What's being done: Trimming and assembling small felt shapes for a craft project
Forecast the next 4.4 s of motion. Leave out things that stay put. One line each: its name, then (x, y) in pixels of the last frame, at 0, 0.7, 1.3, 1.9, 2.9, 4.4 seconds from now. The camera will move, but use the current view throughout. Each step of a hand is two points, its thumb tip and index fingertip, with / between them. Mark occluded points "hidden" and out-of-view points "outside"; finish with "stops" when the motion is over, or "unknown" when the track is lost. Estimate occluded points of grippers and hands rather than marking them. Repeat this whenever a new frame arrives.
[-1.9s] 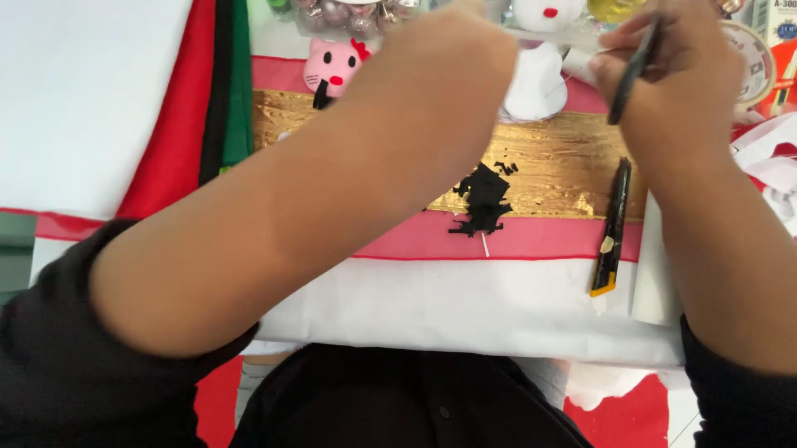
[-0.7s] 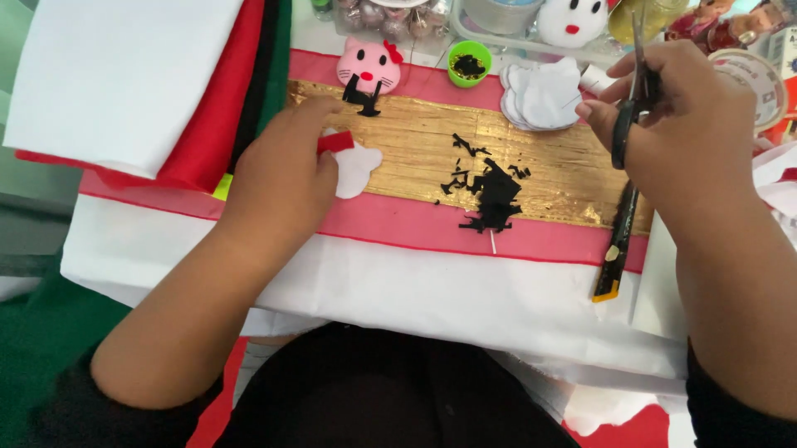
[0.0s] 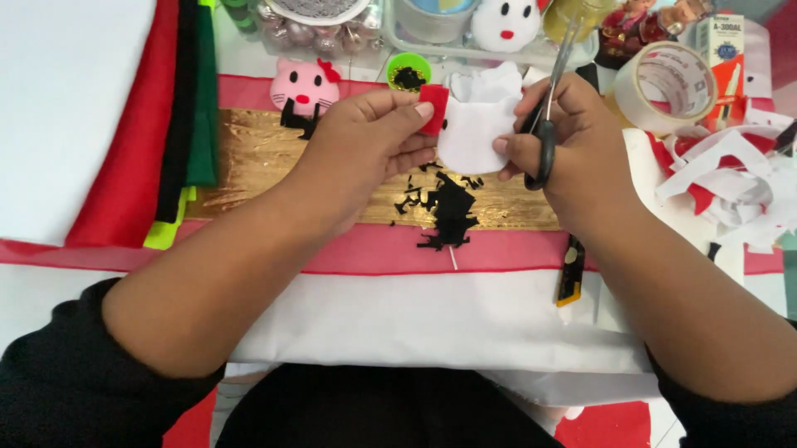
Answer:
black-handled scissors: (545, 109) (639, 69) (611, 69) (573, 78) (572, 84) (537, 86)
small red felt piece: (432, 109) (411, 95) (416, 105) (461, 98) (491, 100) (493, 71)
white felt cat-head cutout: (476, 136) (559, 70) (514, 84) (507, 89) (507, 96) (499, 102)
tiny black felt oval: (445, 123) (427, 110) (430, 119) (476, 113) (499, 116) (501, 90)
left hand: (429, 110)/(440, 109) (408, 93)/(412, 98) (413, 102)/(413, 108) (456, 94)/(462, 97) (487, 96)/(489, 112) (484, 73)/(487, 76)
right hand: (500, 144)/(526, 119) (580, 75)/(624, 58) (566, 78)/(597, 58) (531, 103)/(554, 74) (533, 97)/(559, 71) (517, 99)/(529, 84)

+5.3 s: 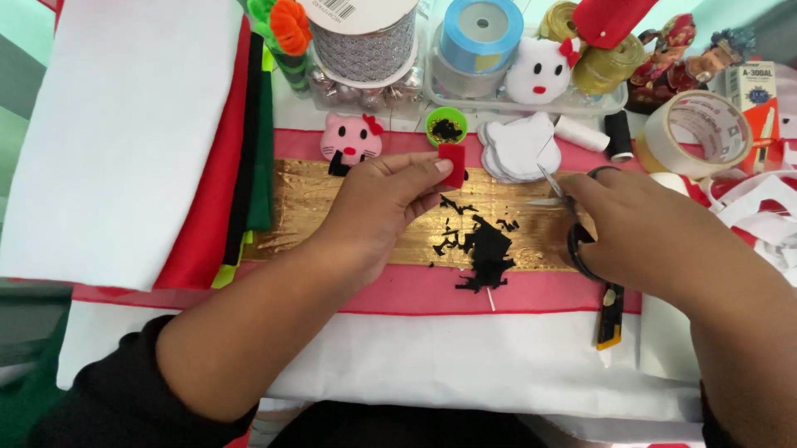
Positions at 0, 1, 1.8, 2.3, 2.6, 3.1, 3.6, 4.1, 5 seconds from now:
black-handled scissors: (570, 212) (564, 203) (557, 234) stops
small red felt piece: (451, 165) (466, 181) (484, 209) (489, 207) (506, 284) (500, 273) (495, 269) (489, 211) (500, 195)
tiny black felt oval: (466, 175) (478, 189) hidden hidden hidden hidden hidden hidden hidden
left hand: (446, 167)/(452, 158) (466, 189)/(470, 175) (484, 218)/(487, 206) (488, 213)/(493, 205) (494, 277)/(512, 284) (488, 270)/(502, 275) (486, 267)/(500, 272) (477, 217)/(488, 183) (493, 205)/(483, 210)
right hand: (598, 243)/(567, 193) (588, 213)/(556, 182) (499, 232)/(498, 224) (515, 219)/(513, 211) (483, 124)/(488, 128) (467, 103)/(471, 132) (483, 109)/(452, 117) (508, 219)/(494, 201) (534, 203)/(531, 196)

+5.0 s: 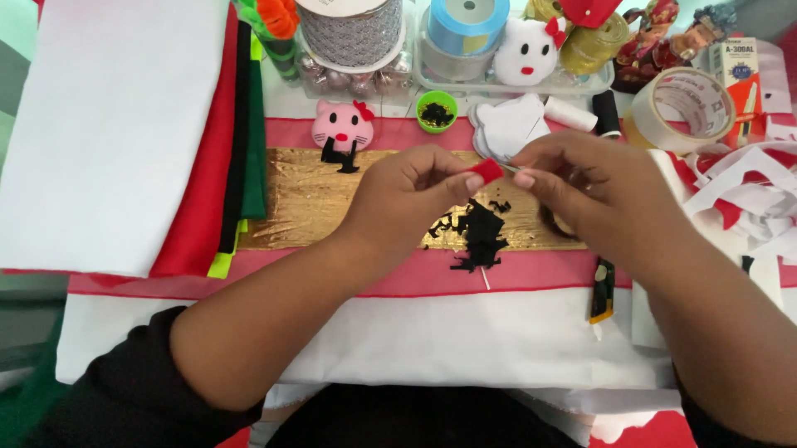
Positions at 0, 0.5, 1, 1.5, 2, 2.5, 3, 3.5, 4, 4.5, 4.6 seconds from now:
black-handled scissors: (552, 220) (546, 196) (541, 196) (530, 198) (506, 230) stops
small red felt piece: (486, 172) (470, 213) (477, 202) (462, 172) (465, 160) (472, 169) stops
left hand: (479, 181)/(470, 187) (461, 221)/(470, 215) (477, 208)/(491, 208) (466, 172)/(468, 168) (466, 169)/(471, 146) (472, 178)/(463, 126) (471, 179)/(461, 131) stops
right hand: (520, 179)/(517, 173) (579, 214)/(562, 176) (563, 215)/(533, 183) (497, 228)/(519, 184) (472, 256)/(489, 230) (470, 252)/(489, 233) (471, 250)/(491, 233) (470, 250)/(493, 231) (469, 254)/(497, 237) (473, 253)/(504, 240) (474, 252)/(507, 242)

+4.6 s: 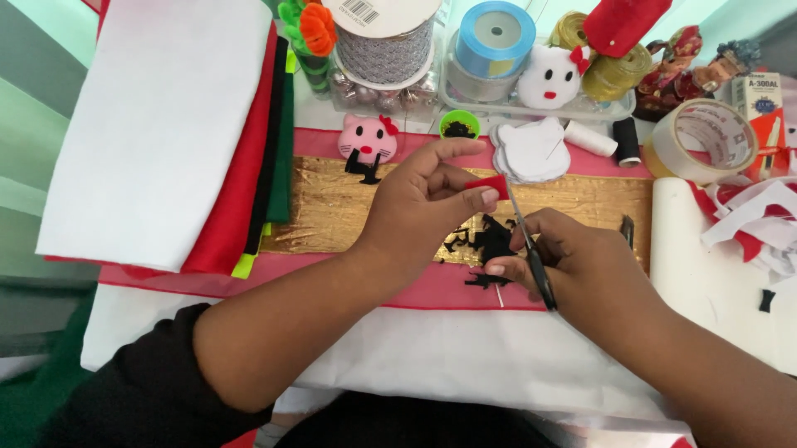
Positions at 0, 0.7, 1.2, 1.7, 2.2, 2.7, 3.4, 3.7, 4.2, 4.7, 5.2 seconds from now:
black-handled scissors: (529, 246) (576, 202) (549, 220) (527, 241) (529, 243) (525, 240) (525, 238) (525, 237) (547, 266) (549, 238) (548, 238)
small red felt piece: (492, 187) (505, 221) (495, 200) (487, 190) (487, 191) (486, 190) (486, 193) (486, 193) (475, 184) (493, 191) (496, 196)
left hand: (494, 193)/(483, 153) (504, 224)/(510, 183) (494, 204)/(497, 168) (482, 194)/(475, 126) (479, 196)/(475, 129) (481, 195)/(474, 127) (483, 197)/(475, 133) (481, 199)/(475, 132) (475, 196)/(471, 137) (483, 198)/(477, 138) (486, 203)/(482, 143)
right hand: (491, 268)/(525, 260) (525, 219)/(544, 197) (509, 234)/(530, 220) (495, 270)/(512, 246) (494, 267)/(512, 249) (494, 268)/(512, 248) (494, 266)/(497, 183) (497, 265)/(499, 186) (530, 292)/(509, 238) (514, 266)/(529, 245) (515, 266)/(530, 248)

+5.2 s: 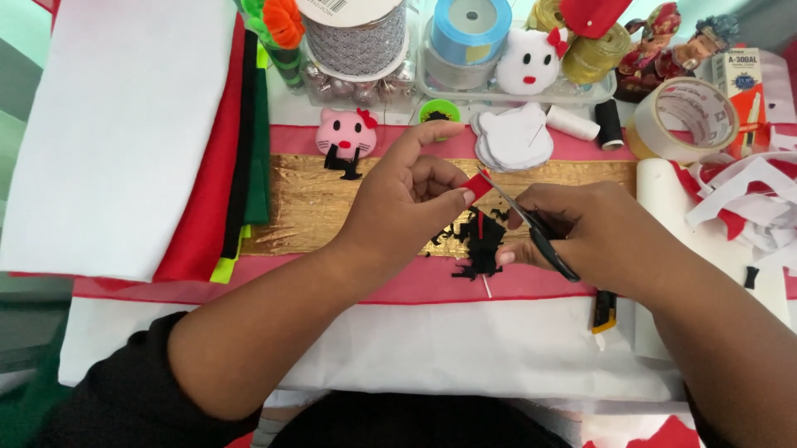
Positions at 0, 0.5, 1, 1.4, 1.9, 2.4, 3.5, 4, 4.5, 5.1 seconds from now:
black-handled scissors: (533, 227) (535, 226) (542, 229) (558, 183) (571, 177) (544, 202) (510, 232) (517, 231) (539, 212) (509, 241)
small red felt piece: (478, 187) (479, 187) (483, 195) (488, 212) (504, 209) (470, 198) (472, 195) (475, 197) (465, 187) (466, 190)
left hand: (468, 194)/(461, 133) (471, 195)/(464, 134) (474, 202)/(473, 139) (478, 213)/(482, 159) (491, 217)/(496, 179) (461, 200)/(479, 177) (461, 185)/(469, 131) (464, 186)/(468, 133) (454, 180)/(456, 135) (457, 186)/(454, 132)
right hand: (501, 256)/(515, 237) (503, 256)/(520, 239) (518, 259)/(541, 244) (510, 206)/(528, 189) (518, 203)/(537, 183) (504, 221)/(523, 206) (485, 266)/(501, 244) (486, 265)/(513, 254) (559, 239)/(525, 187) (486, 269)/(497, 252)

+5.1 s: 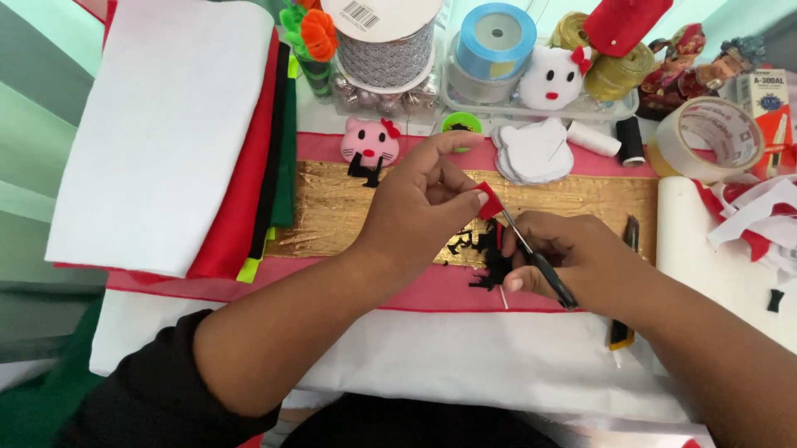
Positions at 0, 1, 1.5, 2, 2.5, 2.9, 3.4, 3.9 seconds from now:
black-handled scissors: (529, 251) (568, 221) (562, 223) stops
small red felt piece: (488, 200) (503, 227) (515, 226) (507, 204) (505, 198) (514, 206) (510, 213) (506, 207)
left hand: (480, 196)/(478, 144) (494, 222)/(512, 211) (514, 231)/(525, 198) (504, 210)/(504, 210) (508, 208)/(497, 218) (502, 214)/(509, 212) (502, 223)/(502, 228) (500, 211)/(499, 216)
right hand: (505, 279)/(515, 262) (570, 238)/(558, 209) (532, 229)/(531, 231) (518, 210)/(517, 211) (512, 204)/(513, 210) (522, 208)/(522, 209) (521, 219)/(517, 215) (516, 214)/(512, 211)

